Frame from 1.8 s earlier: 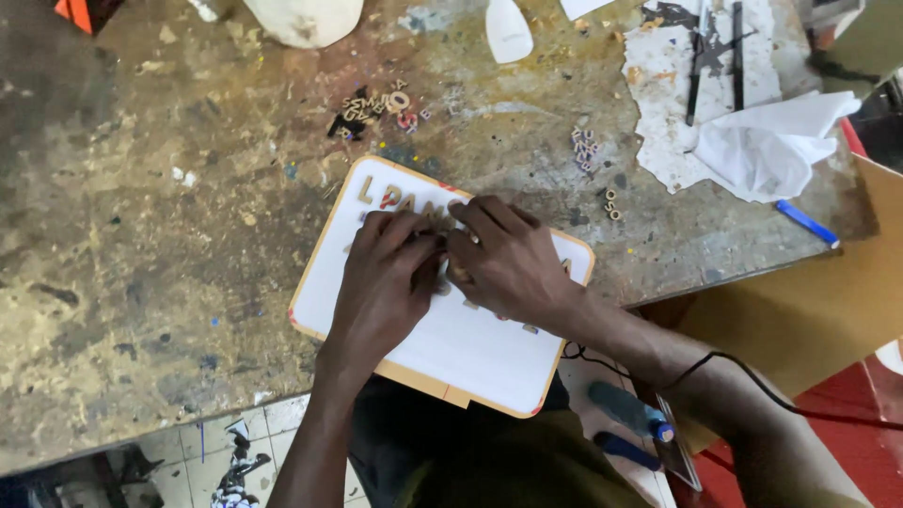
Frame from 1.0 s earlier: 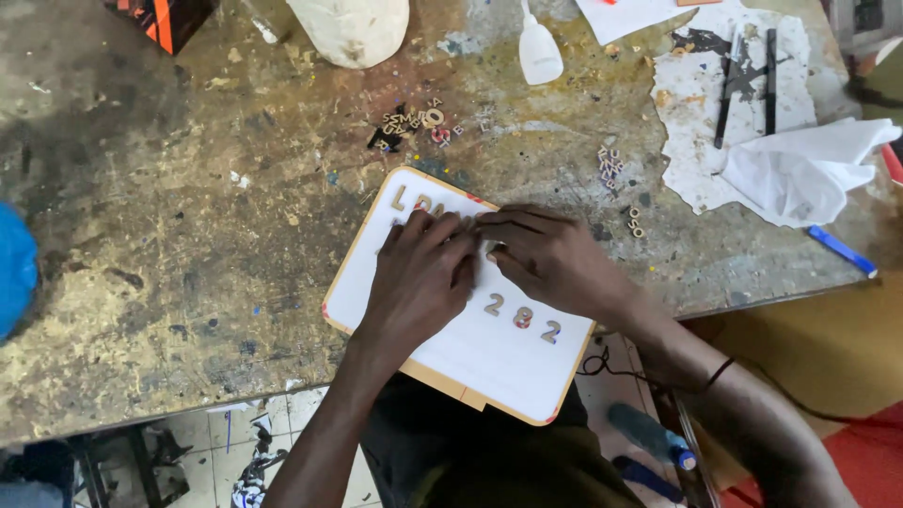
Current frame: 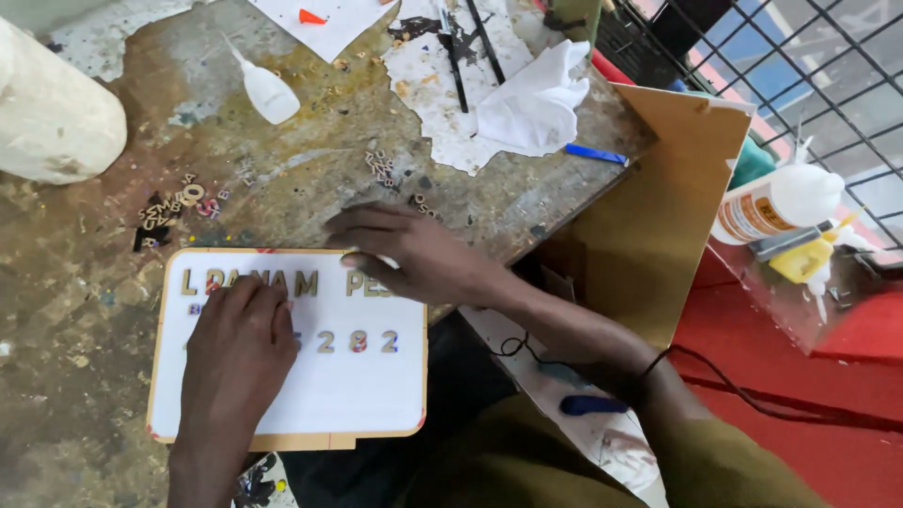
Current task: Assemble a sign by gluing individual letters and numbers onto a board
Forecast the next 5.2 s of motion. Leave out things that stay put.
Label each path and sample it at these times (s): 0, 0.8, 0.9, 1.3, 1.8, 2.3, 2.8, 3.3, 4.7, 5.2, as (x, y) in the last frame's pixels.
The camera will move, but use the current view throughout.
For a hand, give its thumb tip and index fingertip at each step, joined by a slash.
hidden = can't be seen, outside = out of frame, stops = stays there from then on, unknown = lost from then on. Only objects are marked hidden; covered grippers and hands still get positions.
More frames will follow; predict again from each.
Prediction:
white sign board with letters: (289, 344) (275, 349) (272, 351) (283, 344) (287, 341) (280, 339) (272, 334) (273, 330) (292, 337) (297, 334)
thin blue strip with tan backing: (597, 154) (329, 293) (286, 298) (284, 312) (311, 307) (303, 308) (305, 308) (304, 306) (301, 319) (307, 315)
left hand: (283, 307)/(281, 301) (257, 328)/(247, 310) (254, 332)/(240, 312) (280, 324)/(253, 303) (278, 321)/(278, 310) (276, 319)/(276, 307) (267, 322)/(270, 306) (267, 324)/(271, 309) (275, 337)/(277, 309) (279, 336)/(277, 309)
right hand: (353, 257)/(334, 246) (329, 291)/(319, 280) (292, 291)/(286, 283) (282, 309)/(288, 303) (304, 308)/(306, 301) (286, 311)/(295, 304) (293, 312)/(298, 306) (290, 311)/(298, 303) (295, 315)/(304, 311) (300, 311)/(314, 307)

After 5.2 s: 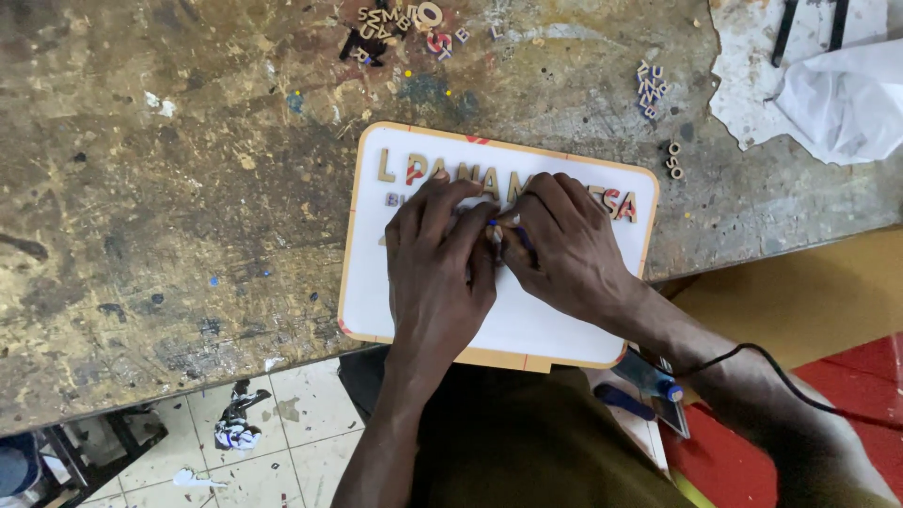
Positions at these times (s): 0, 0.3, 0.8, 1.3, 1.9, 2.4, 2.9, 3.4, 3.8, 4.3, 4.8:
white sign board with letters: (498, 246) (496, 249) (498, 254) (497, 250) (487, 249) (467, 249) (470, 236) (489, 228) (510, 218) (512, 225) (520, 214)
thin blue strip with tan backing: (511, 229) (521, 216) (516, 217) (518, 224) (521, 195) (564, 205) (623, 171) (552, 204) (530, 205) (514, 220) (525, 208)
left hand: (483, 240)/(495, 210) (482, 234)/(493, 202) (488, 231)/(495, 209) (490, 230)/(488, 205) (490, 229)/(492, 207) (499, 223)/(499, 202) (506, 213)/(509, 195) (506, 218)/(505, 203) (498, 218)/(497, 199) (504, 228)/(504, 204) (506, 234)/(499, 195)
right hand: (507, 222)/(522, 223) (515, 218)/(512, 209) (507, 212)/(510, 206) (513, 216)/(515, 215) (524, 205)/(524, 190) (564, 201)/(556, 187) (628, 182)/(609, 159) (558, 219)/(540, 197) (539, 220)/(519, 199) (522, 225)/(505, 213) (528, 215)/(511, 207)

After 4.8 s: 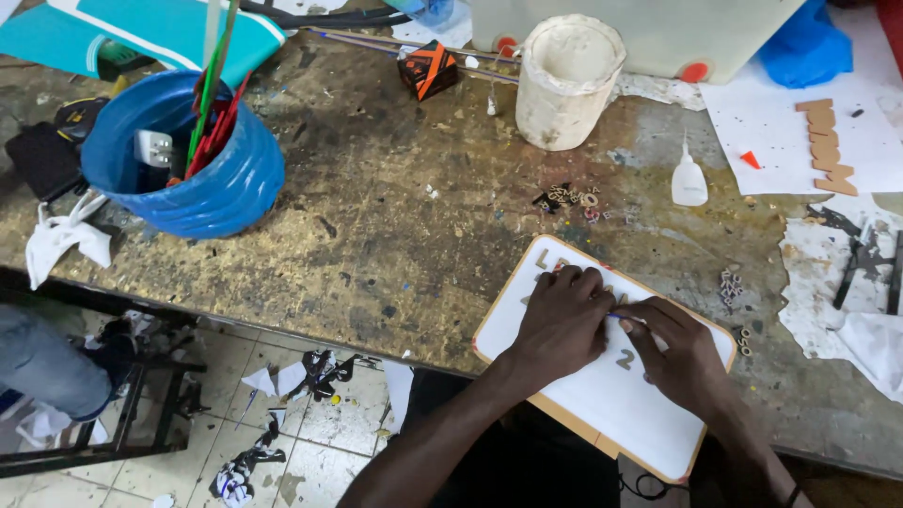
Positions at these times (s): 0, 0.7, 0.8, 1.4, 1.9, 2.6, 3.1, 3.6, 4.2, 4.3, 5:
white sign board with letters: (604, 358) (601, 357) (603, 356) (590, 339) stops
thin blue strip with tan backing: (624, 317) (638, 321) (637, 321) (445, 343) (209, 196) (220, 217) (211, 221) (218, 231) (314, 136) (388, 122) (654, 224)
blue plastic bucket of tools and offcuts: (183, 155) (183, 155) (183, 155) (183, 155) (184, 153) (190, 178) (197, 176) (220, 179) (185, 169) (191, 163) (282, 207)
orange and black pliers: hidden hidden hidden hidden hidden (112, 210) (112, 210) (195, 215) (239, 149) (306, 139) (577, 210)
left hand: (600, 341)/(603, 312) (598, 326)/(598, 313) (586, 328)/(593, 317) (424, 345)/(429, 337) (175, 199)/(139, 172) (211, 235)/(201, 233) (229, 229)/(233, 228) (270, 247)/(274, 233) (230, 203)/(221, 198) (228, 194)/(221, 188) (536, 222)/(554, 211)
right hand: (624, 323)/(614, 313) (637, 324)/(626, 315) (636, 325)/(626, 316) (452, 345)/(439, 337) (206, 205)/(188, 182) (205, 226)/(177, 183) (217, 229)/(210, 215) (221, 243)/(247, 230) (292, 145)/(308, 164) (361, 139)/(374, 160) (627, 230)/(618, 241)

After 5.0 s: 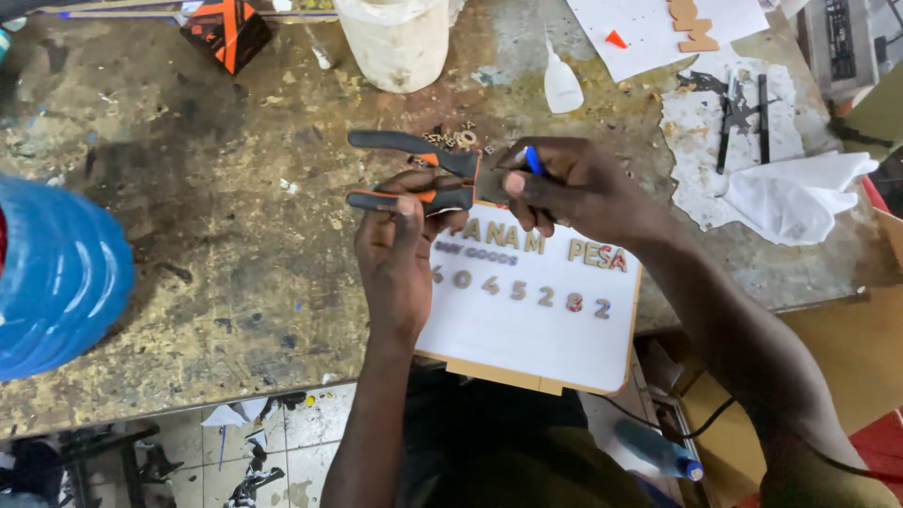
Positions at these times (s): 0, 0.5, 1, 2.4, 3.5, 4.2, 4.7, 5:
white sign board with letters: (525, 296) (525, 296) (525, 296) (521, 286) (513, 295) (524, 268) stops
thin blue strip with tan backing: (533, 161) (566, 159) hidden (563, 137) stops
orange and black pliers: (440, 178) (404, 167) (530, 106) (550, 214) (544, 219) (532, 206) (511, 202) (501, 201)
small blue letter S: (512, 261) (512, 261) (512, 261) (512, 261) (512, 261) (512, 261) (506, 238) (504, 237)
left hand: (404, 203)/(423, 179) (363, 187)/(383, 179) (536, 158)/(532, 141) (492, 244)/(496, 210) (514, 311)/(474, 235) (527, 277)/(468, 224) stops
right hand: (505, 179)/(502, 193) (567, 168)/(561, 149) (517, 183)/(537, 56) (550, 214)/(536, 153) (556, 212)/(556, 150) (545, 205)/(557, 149) (529, 207)/(546, 150) (507, 208)/(531, 161)

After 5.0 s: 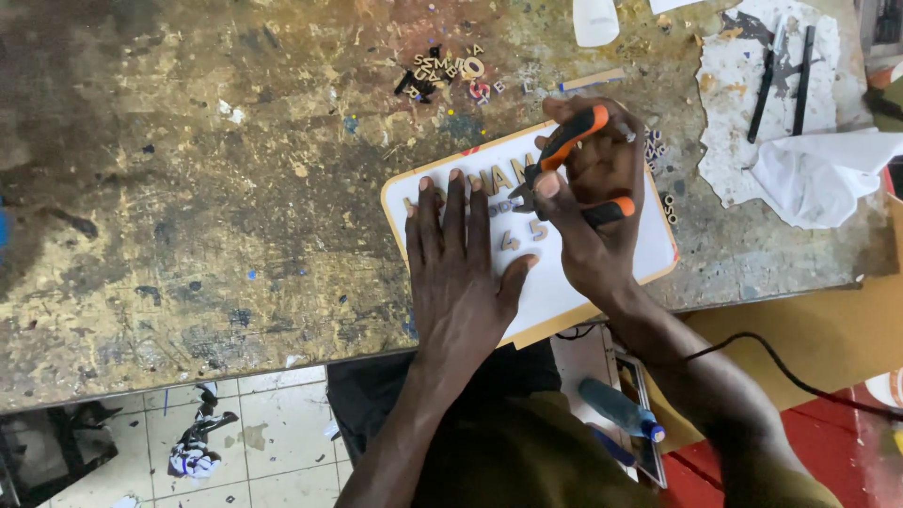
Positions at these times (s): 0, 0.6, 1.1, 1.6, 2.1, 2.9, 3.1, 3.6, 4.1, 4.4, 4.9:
orange and black pliers: (562, 175) (558, 170) (554, 176) (556, 177) (562, 195) (590, 174) (604, 165) (644, 178) (651, 210) (652, 213) (684, 188)
small blue letter S: (515, 203) (515, 204) (515, 205) (515, 204) (515, 205) (525, 194) (527, 199) (534, 235) (528, 252) (526, 253) (517, 255)
left hand: (537, 254)/(477, 187) (535, 253)/(479, 186) (537, 255)/(483, 184) (537, 255)/(477, 183) (537, 255)/(476, 186) (539, 255)/(477, 184) (538, 255)/(477, 182) (525, 253)/(512, 217) (531, 263)/(521, 241) (528, 264)/(518, 247) (527, 269)/(524, 253)
right hand: (551, 178)/(583, 114) (524, 169)/(565, 125) (522, 175)/(561, 125) (522, 172)/(555, 126) (527, 189)/(569, 147) (566, 169)/(625, 109) (576, 158)/(630, 89) (646, 179)/(674, 81) (654, 226)/(682, 101) (685, 226)/(683, 87) (792, 168)/(698, 109)

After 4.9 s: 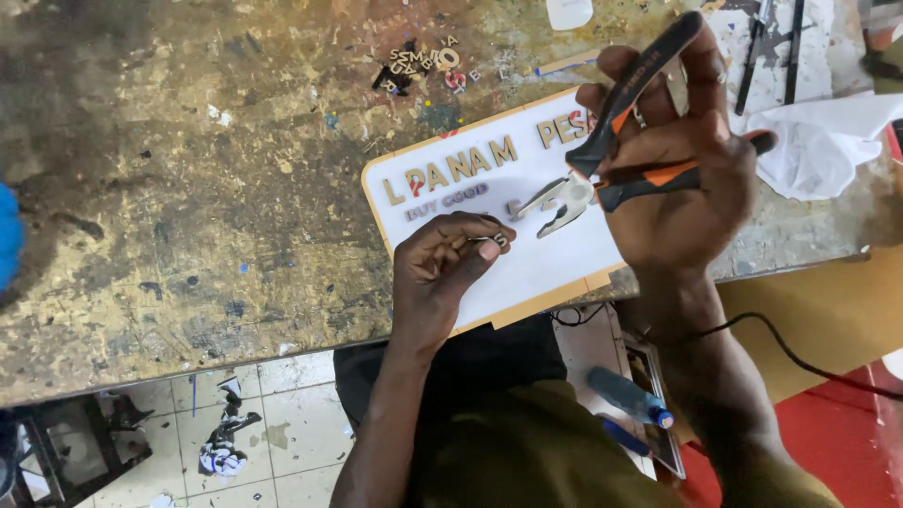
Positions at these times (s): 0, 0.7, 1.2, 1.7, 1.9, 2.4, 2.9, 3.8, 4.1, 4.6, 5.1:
orange and black pliers: (628, 155) (687, 119) (656, 97) stops
small blue letter S: (499, 240) (489, 258) (499, 284) (500, 237) (501, 234) (482, 192) hidden hidden hidden hidden hidden
small white glue bottle: (569, 11) (569, 11) (569, 11) (569, 11) (569, 11) (569, 11) (587, 10) (594, 110) (595, 109) (598, 114) (600, 119)
left hand: (496, 248)/(493, 233) (483, 264)/(480, 248) (491, 287)/(489, 284) (497, 250)/(493, 237) (499, 235)/(499, 226) (474, 199)/(478, 183) (479, 169)/(481, 157) (459, 191)/(458, 174) (460, 192)/(458, 175) (460, 191)/(458, 177) (462, 207)/(459, 192)
right hand: (736, 130)/(648, 80) (647, 132)/(702, 54) (517, 288)/(503, 273) (512, 239)/(501, 240) (510, 236)/(500, 233) (593, 68)/(591, 73) (574, 6)/(593, 14) (577, 122)/(574, 108) (578, 122)/(575, 108) (581, 123)/(578, 116) (582, 128)/(577, 122)

